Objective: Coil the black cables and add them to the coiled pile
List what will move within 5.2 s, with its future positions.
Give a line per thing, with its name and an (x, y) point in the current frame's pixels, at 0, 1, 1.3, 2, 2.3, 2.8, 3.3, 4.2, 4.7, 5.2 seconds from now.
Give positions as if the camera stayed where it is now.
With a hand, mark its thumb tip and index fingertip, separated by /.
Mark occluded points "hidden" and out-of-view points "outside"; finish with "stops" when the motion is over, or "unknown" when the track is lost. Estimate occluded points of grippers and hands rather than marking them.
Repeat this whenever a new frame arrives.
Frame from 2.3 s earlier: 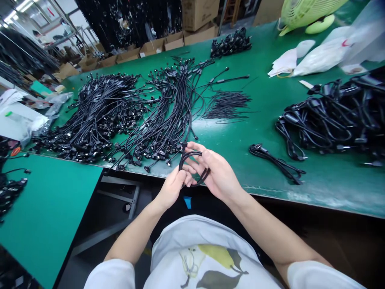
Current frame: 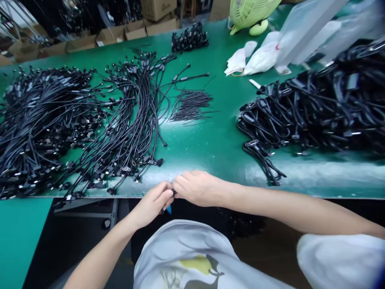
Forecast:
black cable: (171, 193) (156, 168) (158, 176) (162, 175) (161, 194) (168, 196) (172, 196) (154, 179) (152, 200) (161, 182)
black twist tie: hidden hidden (200, 129) (164, 185) hidden hidden hidden hidden hidden hidden
left hand: (172, 188)/(171, 198) (158, 171)/(161, 178) (155, 177)/(164, 183) (159, 183)/(167, 182) (165, 189)/(168, 198) (164, 196)/(170, 198) (167, 196)/(177, 193) (152, 187)/(159, 181) (145, 192)/(159, 208) (166, 203)/(166, 180)
right hand: (174, 190)/(181, 187) (202, 128)/(205, 126) (201, 129)/(206, 129) (169, 188)/(168, 187) (164, 197)/(168, 193) (165, 213)/(165, 206) (171, 212)/(174, 207) (157, 176)/(164, 185) (159, 193)/(168, 200) (162, 186)/(170, 194)

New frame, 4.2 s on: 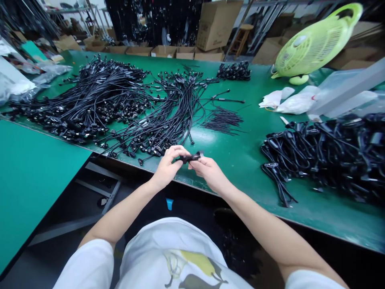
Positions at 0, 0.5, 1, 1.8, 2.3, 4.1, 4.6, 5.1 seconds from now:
black cable: (188, 158) (182, 172) (192, 162) (199, 167) (209, 169) (278, 141) hidden hidden
left hand: (184, 163)/(193, 159) (185, 160)/(188, 179) (190, 180)/(194, 165) (192, 174)/(190, 179) (196, 174)/(195, 185) (173, 146)/(176, 140) (164, 133)/(164, 133) (111, 146)/(114, 156)
right hand: (191, 157)/(192, 168) (187, 171)/(190, 180) (195, 163)/(198, 173) (204, 160)/(201, 150) (219, 152)/(212, 151) (281, 134)/(273, 133) (169, 119)/(169, 122) (192, 73)/(187, 77)

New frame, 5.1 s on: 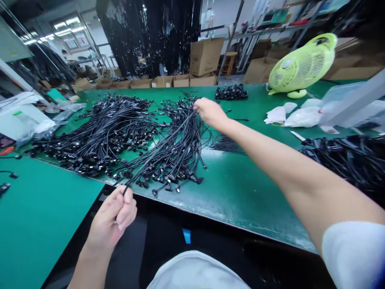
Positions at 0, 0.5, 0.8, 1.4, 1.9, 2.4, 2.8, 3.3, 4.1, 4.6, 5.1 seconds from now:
black cable: (161, 146) (172, 196) (186, 194) (190, 208) (202, 196) (202, 219) (208, 228) (190, 211) (213, 216) (213, 215) (215, 223)
left hand: (127, 187)/(131, 198) (154, 195)/(160, 186) (166, 205)/(171, 217) (177, 202)/(184, 196) (189, 195)/(195, 210) (203, 216)/(203, 228) (205, 218)/(210, 231) (182, 191)/(186, 206) (220, 228)/(219, 221) (211, 214)/(211, 227) (211, 226)/(209, 219)

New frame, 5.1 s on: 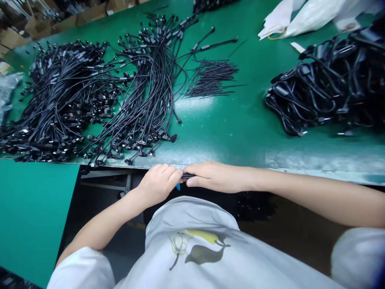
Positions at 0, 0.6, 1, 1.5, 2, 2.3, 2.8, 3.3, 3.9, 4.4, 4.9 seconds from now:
black cable: (185, 177) (192, 172) (176, 134) (172, 140) (174, 151) (176, 149) (180, 146) (182, 148) (184, 161) (175, 146) (176, 145)
black twist tie: hidden hidden hidden hidden (226, 89) (233, 88) (205, 132) (188, 155) hidden hidden hidden
left hand: (181, 180)/(181, 174) (193, 167)/(195, 180) (178, 136)/(178, 147) (173, 143)/(176, 153) (172, 153)/(176, 162) (173, 151)/(181, 157) (180, 148)/(179, 154) (184, 150)/(190, 147) (186, 162)/(181, 169) (179, 155)/(184, 151) (165, 156)/(184, 166)
right hand: (186, 183)/(188, 183) (196, 174)/(199, 171) (233, 84)/(232, 82) (235, 85)/(238, 82) (233, 87)/(235, 88) (242, 86)/(241, 88) (221, 125)/(215, 126) (196, 156)/(193, 159) (186, 169)/(185, 163) (179, 151)/(185, 155) (178, 148)/(183, 157)

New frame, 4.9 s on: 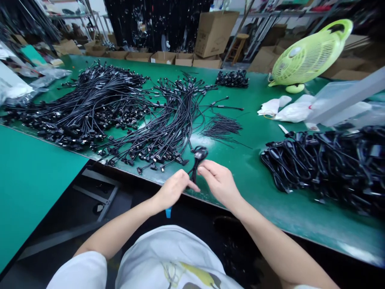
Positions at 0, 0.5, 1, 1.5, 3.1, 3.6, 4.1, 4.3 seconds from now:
black cable: (196, 166) (192, 170) (192, 176) (218, 182) hidden hidden hidden hidden
black cable: hidden hidden hidden hidden hidden hidden (174, 121) (170, 95)
left hand: (187, 172)/(196, 187) (193, 182)/(191, 168) (197, 177)/(199, 175) (218, 179)/(218, 193) (160, 165)/(166, 163) (129, 136)/(130, 139) (150, 142)/(152, 132) (156, 137)/(160, 140)
right hand: (196, 168)/(198, 178) (197, 170)/(196, 177) (197, 183)/(205, 194) (219, 158)/(214, 167) unknown

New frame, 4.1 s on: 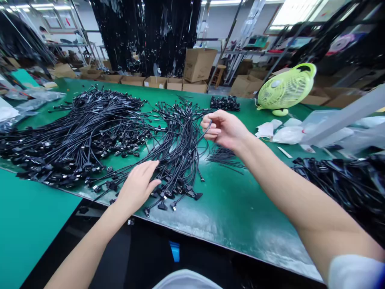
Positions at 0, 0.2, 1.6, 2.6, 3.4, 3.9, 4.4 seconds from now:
black cable: (186, 154) (199, 141) (148, 192) (219, 218) (230, 226) (228, 235) (250, 268)
left hand: (158, 178)/(159, 164) (167, 174)/(170, 175) (143, 183)/(146, 185) (228, 241)/(229, 239) (198, 207)/(220, 235) (226, 241)/(218, 251) (251, 253)/(249, 269)
right hand: (203, 115)/(210, 123) (243, 100)/(243, 109) (274, 221)/(271, 223) (246, 266)/(233, 262) (258, 211)/(234, 220) (254, 232)/(236, 230) (250, 211)/(236, 210)

